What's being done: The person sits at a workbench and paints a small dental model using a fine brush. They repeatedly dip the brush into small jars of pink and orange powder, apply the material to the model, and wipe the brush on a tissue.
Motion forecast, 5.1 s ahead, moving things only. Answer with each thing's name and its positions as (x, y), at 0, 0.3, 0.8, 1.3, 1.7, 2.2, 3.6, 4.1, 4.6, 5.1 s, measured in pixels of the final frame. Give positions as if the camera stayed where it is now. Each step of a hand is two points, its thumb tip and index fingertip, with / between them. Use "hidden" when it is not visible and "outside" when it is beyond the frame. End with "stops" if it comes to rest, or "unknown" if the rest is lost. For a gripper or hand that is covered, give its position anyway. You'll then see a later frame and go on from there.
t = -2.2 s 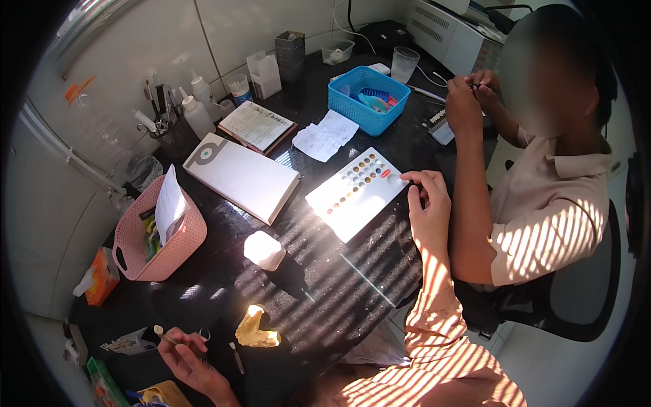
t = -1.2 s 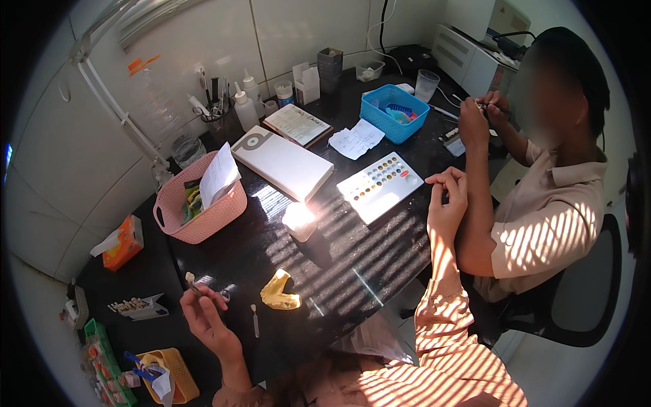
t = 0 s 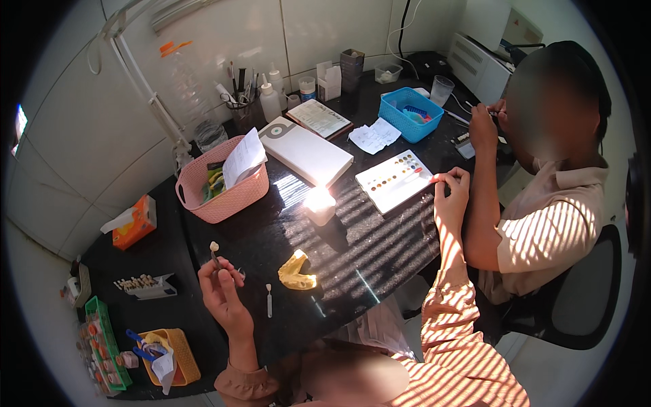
metal forceps holding a tooth crown: (221, 265) (221, 265) (220, 264) (220, 262) (221, 264) (223, 263) (247, 292) (310, 368) (310, 388) (316, 389)
left hand: (221, 271)/(226, 264) (222, 270)/(226, 264) (221, 270)/(226, 263) (223, 270)/(227, 262) (223, 270)/(225, 262) (224, 269)/(229, 264) (250, 301)/(246, 291) (294, 361)/(310, 360) (304, 371)/(313, 388) (304, 365)/(322, 387)
right hand: (439, 181)/(435, 182) (439, 182)/(434, 183) (440, 181)/(435, 182) (456, 184)/(448, 178) (401, 251)/(396, 244) (399, 275)/(393, 266) (338, 271)/(321, 263) (346, 273)/(328, 265) stops

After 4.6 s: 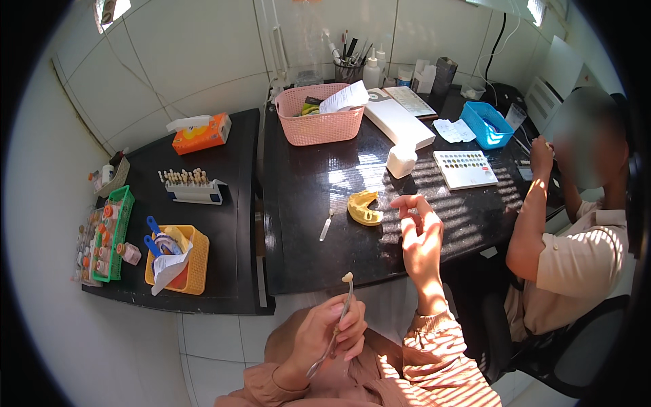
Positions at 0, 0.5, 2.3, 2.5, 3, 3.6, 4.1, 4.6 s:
metal forceps holding a tooth crown: (336, 326) (342, 328) (368, 335) (368, 335) (359, 329) (336, 340) (241, 271) (300, 214)
left hand: (340, 300)/(337, 327) (343, 293)/(348, 329) (373, 328)/(368, 326) (372, 325)/(368, 325) (352, 305)/(363, 321) (320, 319)/(333, 346) (222, 239)/(244, 260) (293, 189)/(303, 198)
right hand: (406, 220)/(396, 207) (405, 220)/(394, 207) (404, 222)/(393, 209) (406, 223)/(392, 209) (404, 221)/(394, 207) (405, 223)/(393, 209) (405, 226)/(393, 216) (412, 232)/(400, 223)

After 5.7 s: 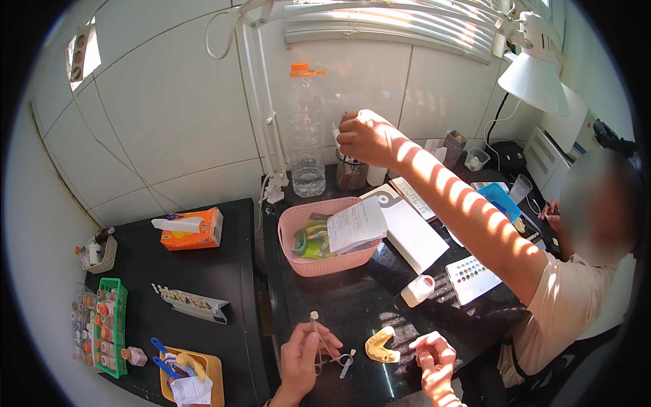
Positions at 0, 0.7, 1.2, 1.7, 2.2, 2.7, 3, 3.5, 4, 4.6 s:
metal forceps holding a tooth crown: (323, 341) (335, 349) (325, 354) (347, 386) (350, 381) (350, 381) (354, 380) (351, 378) (346, 368) (347, 370)
left hand: (315, 332)/(327, 333) (325, 347)/(334, 341) (311, 351)/(324, 344) (330, 383)/(340, 371) (333, 376)/(342, 366) (340, 370)/(351, 360) (337, 369)/(349, 365) stops
right hand: (422, 351)/(421, 347) (433, 351)/(429, 346) (431, 352)/(425, 348) (415, 360)/(407, 356) (405, 366)/(402, 367) (481, 238)/(472, 234) (415, 162)/(418, 157) (371, 127)/(367, 125) (374, 129)/(369, 125) (384, 120)/(387, 123)

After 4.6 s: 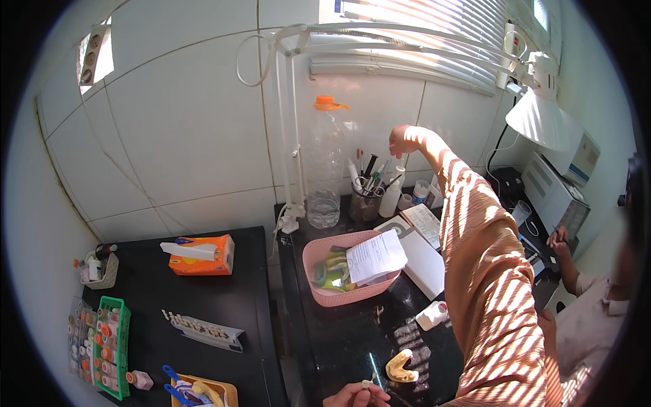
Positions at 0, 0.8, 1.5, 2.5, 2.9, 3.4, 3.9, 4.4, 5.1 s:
metal forceps holding a tooth crown: (369, 392) (371, 395) (360, 389) outside outside outside outside outside outside
fine black-handled brush: (377, 175) (398, 167) (559, 304) (497, 393) (485, 383) outside (503, 389) (461, 349) (469, 369)
left hand: (364, 394)/(373, 389) (362, 390)/(373, 386) (339, 379)/(354, 379) outside outside outside outside outside outside
right hand: (391, 153)/(393, 157) (407, 140)/(406, 138) (502, 163)/(476, 158) (512, 333)/(494, 327) (536, 342)/(530, 338) (571, 378)/(562, 377) (575, 329)/(564, 339) (542, 356)/(520, 371) (459, 382)/(468, 373)

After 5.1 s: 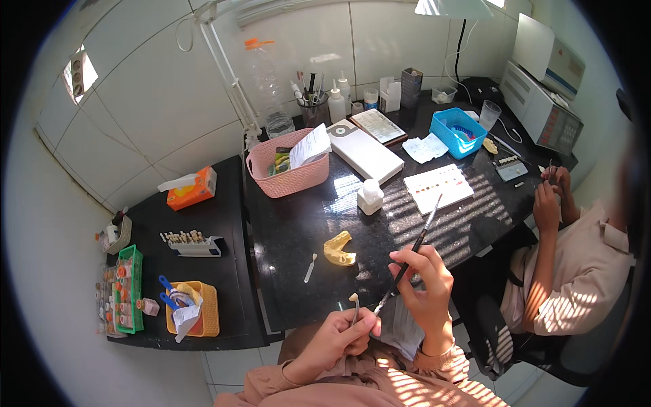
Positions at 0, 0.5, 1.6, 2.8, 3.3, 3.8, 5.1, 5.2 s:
metal forceps holding a tooth crown: (355, 316) (364, 321) (359, 324) (335, 327) (290, 329) (252, 357) (318, 290) (319, 287)
fine black-handled brush: (411, 256) (410, 264) (437, 264) (449, 282) (409, 291) (291, 338) (345, 292) (345, 288)
left hand: (371, 315)/(374, 333) (382, 324)/(384, 337) (357, 311)/(370, 320) (334, 321)/(347, 329) (278, 315)/(288, 326) (235, 350)/(253, 351) (160, 310)/(144, 307) (159, 306)/(145, 303)
right hand: (399, 270)/(396, 253) (396, 273)/(401, 258) (435, 266)/(423, 271) (468, 299)/(447, 259) (388, 288)/(383, 288) (277, 349)/(265, 333) (322, 297)/(319, 290) (323, 294)/(320, 288)

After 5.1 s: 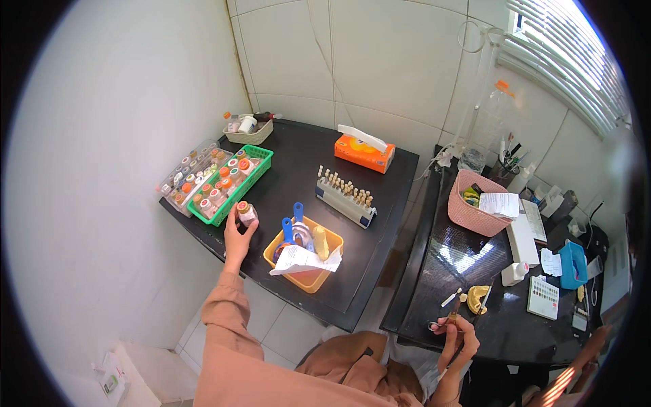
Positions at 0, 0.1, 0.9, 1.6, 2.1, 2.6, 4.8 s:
metal forceps holding a tooth crown: (451, 316) (453, 314) (493, 371) (489, 370) (482, 368) (485, 365) (512, 321)
fine black-handled brush: (470, 331) (472, 328) (503, 381) (498, 382) (492, 379) (490, 380) (487, 319)
small jar of pink powder: (247, 214) (250, 212) (454, 319) (473, 304) (483, 272) (488, 257) (461, 307)
yellow dental arch model: (477, 299) (477, 299) (477, 299) (477, 299) (493, 257) (501, 246) (504, 250)
left hand: (255, 222)/(239, 206) (257, 218)/(242, 204) (452, 334)/(458, 306) (475, 316)/(472, 298) (484, 285)/(480, 266) (492, 271)/(489, 246) (454, 321)/(455, 299)
right hand: (452, 324)/(450, 317) (453, 322)/(451, 316) (485, 375)/(489, 375) (483, 374)/(486, 375) (474, 372)/(480, 373) (479, 371)/(485, 370) (463, 315)/(476, 299)

